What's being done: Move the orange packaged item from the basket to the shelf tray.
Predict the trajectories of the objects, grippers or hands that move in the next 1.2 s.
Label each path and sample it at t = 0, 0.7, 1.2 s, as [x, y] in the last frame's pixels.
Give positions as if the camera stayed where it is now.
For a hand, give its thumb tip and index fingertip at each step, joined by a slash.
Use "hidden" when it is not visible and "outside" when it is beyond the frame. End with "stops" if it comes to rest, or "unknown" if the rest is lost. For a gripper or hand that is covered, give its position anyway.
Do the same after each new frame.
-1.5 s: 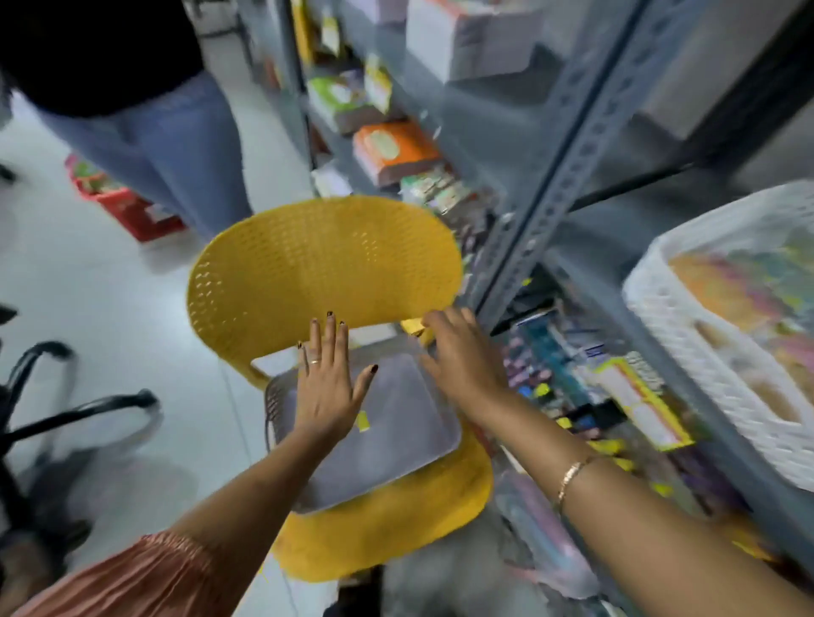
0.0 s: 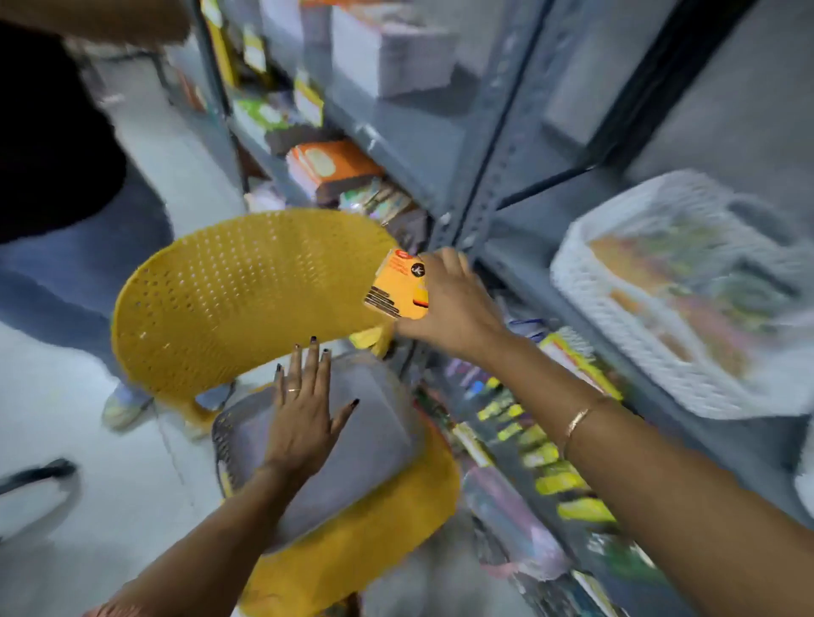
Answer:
orange packaged sticky note pad: [399, 286] outside outside
left hand: [356, 390]/[326, 354] outside outside
right hand: [392, 322]/[415, 266] outside outside

